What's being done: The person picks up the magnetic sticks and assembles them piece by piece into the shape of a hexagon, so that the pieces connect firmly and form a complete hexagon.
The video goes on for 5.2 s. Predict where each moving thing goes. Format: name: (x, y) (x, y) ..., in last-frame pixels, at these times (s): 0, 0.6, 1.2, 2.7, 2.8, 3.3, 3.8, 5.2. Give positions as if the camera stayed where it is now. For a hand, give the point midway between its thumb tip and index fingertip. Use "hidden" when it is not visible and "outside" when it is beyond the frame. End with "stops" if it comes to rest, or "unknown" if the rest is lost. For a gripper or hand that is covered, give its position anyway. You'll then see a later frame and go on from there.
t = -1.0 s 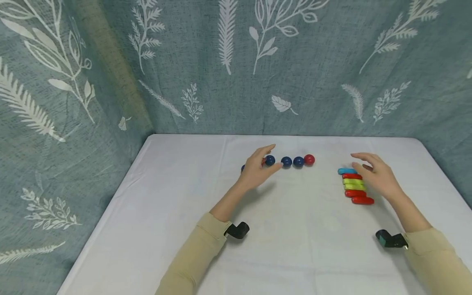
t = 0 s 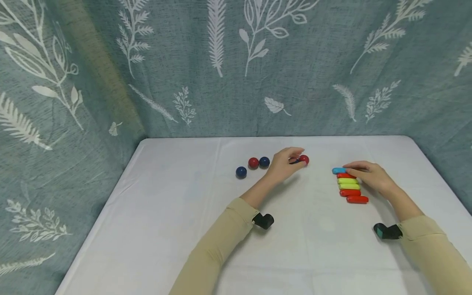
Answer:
red magnetic ball: (304, 160) (304, 160) (309, 167) (271, 206) (266, 208) (251, 216) (244, 219) (245, 221)
light blue magnetic stick: (340, 170) (340, 170) (340, 170) (340, 170) (340, 170) (340, 170) (339, 170) (286, 198)
left hand: (294, 156) (300, 157) (302, 167) (265, 206) (260, 207) (245, 214) (238, 216) (239, 219)
right hand: (332, 167) (333, 168) (333, 168) (332, 168) (332, 169) (332, 169) (332, 168) (274, 197)

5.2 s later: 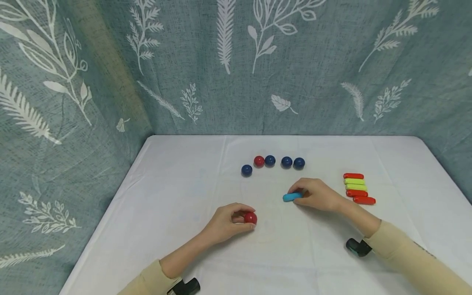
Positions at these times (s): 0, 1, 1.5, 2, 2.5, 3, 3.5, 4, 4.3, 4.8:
light blue magnetic stick: (292, 197) (265, 215) (266, 214) (265, 215) (265, 213) stops
dark blue magnetic ball: (299, 163) (299, 163) (299, 163) (298, 164) (295, 177) (287, 197) (281, 205) stops
left hand: (245, 217) (245, 216) (245, 217) (244, 217) (244, 217) (244, 217) (244, 216) (245, 216) (259, 208) (271, 205)
right hand: (280, 196) (254, 214) (282, 167) (286, 162) (283, 176) (275, 196) (269, 205) (267, 207) (268, 207) (288, 197)

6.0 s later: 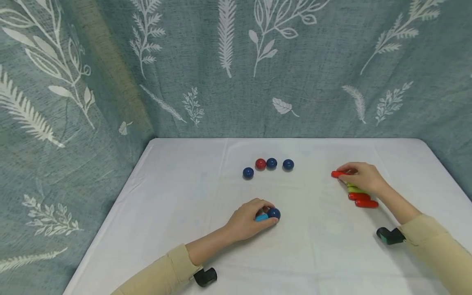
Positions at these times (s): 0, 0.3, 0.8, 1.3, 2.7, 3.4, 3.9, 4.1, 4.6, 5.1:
light blue magnetic stick: (261, 218) (260, 218) (258, 217) (257, 217) hidden hidden hidden hidden hidden (232, 220)
dark blue magnetic ball: (274, 214) (273, 214) (271, 213) (270, 213) (262, 214) (260, 215) (257, 214) (256, 214) (255, 213) hidden
red magnetic stick: (340, 174) (324, 179) (303, 195) (288, 206) (276, 212) (274, 213) stops
dark blue magnetic ball: (288, 165) (288, 165) (288, 165) (288, 165) (288, 165) (289, 175) (289, 197) (287, 205) (286, 208) (285, 209)
right hand: (325, 174) (310, 179) (289, 195) (275, 206) (279, 168) (276, 175) (276, 197) (274, 205) (273, 209) (277, 209)

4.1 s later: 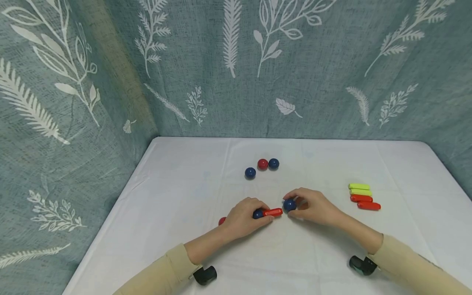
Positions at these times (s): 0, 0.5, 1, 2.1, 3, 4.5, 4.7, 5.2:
red magnetic ball: (223, 221) (222, 222) (224, 223) (215, 224) (212, 225) (209, 226) stops
light blue magnetic stick: hidden hidden (234, 219) (228, 221) (226, 221) (223, 223) stops
dark blue magnetic ball: (258, 214) (257, 213) hidden hidden hidden hidden (238, 218) (237, 219)
dark blue magnetic ball: (289, 206) (288, 208) (287, 210) (279, 211) (277, 212) (274, 213) stops
yellow magnetic stick: (359, 186) (359, 186) (359, 186) (359, 186) (320, 193) (290, 211) stops
left hand: (262, 213) (260, 213) (274, 207) (271, 210) (269, 211) (271, 210) (276, 211) (277, 212)
right hand: (276, 205) (275, 209) (279, 209) (342, 182) (303, 192) (278, 211) (279, 211) (292, 207)

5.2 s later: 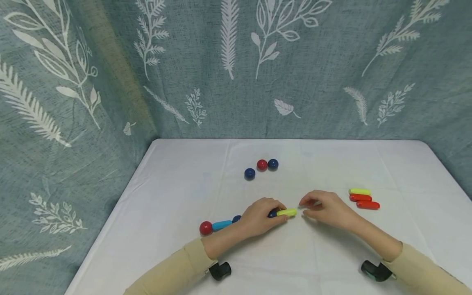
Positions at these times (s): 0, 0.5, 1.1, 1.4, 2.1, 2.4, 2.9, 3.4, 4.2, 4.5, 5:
red magnetic ball: (206, 228) (199, 228) (196, 230) (195, 230) (195, 229) (195, 229) (196, 230) (195, 230) (190, 226) (187, 226) (184, 227)
light blue magnetic stick: (222, 225) (214, 225) (212, 226) (212, 226) (211, 225) (211, 225) (211, 225) (211, 227) (206, 224) (203, 224) (200, 224)
dark blue magnetic ball: (237, 219) (230, 218) (227, 219) (226, 219) (226, 219) (226, 219) (227, 219) (228, 222) (222, 221) (219, 220) (217, 221)
red magnetic stick: hidden hidden hidden hidden hidden hidden hidden (241, 219) (234, 218) (231, 218) (229, 218)
dark blue magnetic ball: (273, 215) (265, 214) (263, 214) (262, 214) (262, 214) (262, 213) (262, 214) hidden hidden hidden hidden
yellow magnetic stick: (287, 212) (279, 212) (276, 213) (276, 212) (276, 212) (276, 212) (276, 212) (280, 212) (274, 214) (271, 213) (268, 213)
dark blue magnetic ball: (273, 165) (273, 165) (273, 165) (273, 165) (290, 194) (293, 204) (291, 209) (291, 209) (286, 211) (283, 211) (280, 211)
yellow magnetic stick: (360, 192) (360, 192) (360, 192) (360, 192) (360, 192) (360, 192) (360, 192) (360, 192) (350, 187) (321, 197) (296, 208)
left hand: (277, 212) (270, 211) (268, 211) (267, 211) (267, 211) (267, 211) (267, 211) (282, 207) (277, 209) (275, 209) (272, 210)
right hand: (291, 207) (308, 193) (273, 169) (262, 165) (275, 193) (279, 203) (278, 207) (288, 207) (330, 187) (306, 196) (281, 208)

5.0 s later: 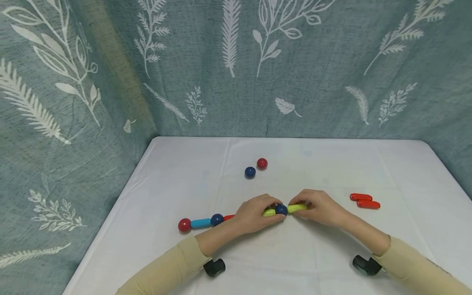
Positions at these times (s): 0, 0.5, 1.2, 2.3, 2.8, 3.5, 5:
red magnetic ball: (184, 225) (181, 226) (179, 227) (177, 226) (177, 226) (203, 210) (282, 251)
light blue magnetic stick: (201, 223) (197, 224) (194, 225) (193, 224) (193, 224) (215, 207) (271, 248)
dark blue magnetic ball: (217, 220) (214, 220) (210, 221) (209, 221) (209, 221) (230, 202) hidden
red magnetic stick: (229, 217) (228, 219) (226, 219) (226, 219) (226, 219) (245, 197) (253, 216)
dark blue magnetic ball: hidden (242, 213) (240, 214) (240, 214) (240, 213) (259, 193) (256, 204)
yellow magnetic stick: (268, 212) hidden hidden hidden hidden (273, 188) (265, 192)
dark blue magnetic ball: (281, 211) (278, 208) (275, 209) (274, 209) (275, 210) (286, 184) (271, 180)
yellow magnetic stick: (296, 207) (294, 208) (291, 208) (290, 208) (290, 208) (300, 185) (285, 182)
red magnetic ball: (262, 164) (262, 164) (262, 164) (309, 201) (304, 205) (313, 184) (297, 180)
left hand: (272, 209) (279, 206) (279, 209) (278, 209) (276, 208) (204, 210) (269, 245)
right hand: (282, 207) (284, 209) (257, 164) (291, 203) (280, 208) (287, 186) (275, 181)

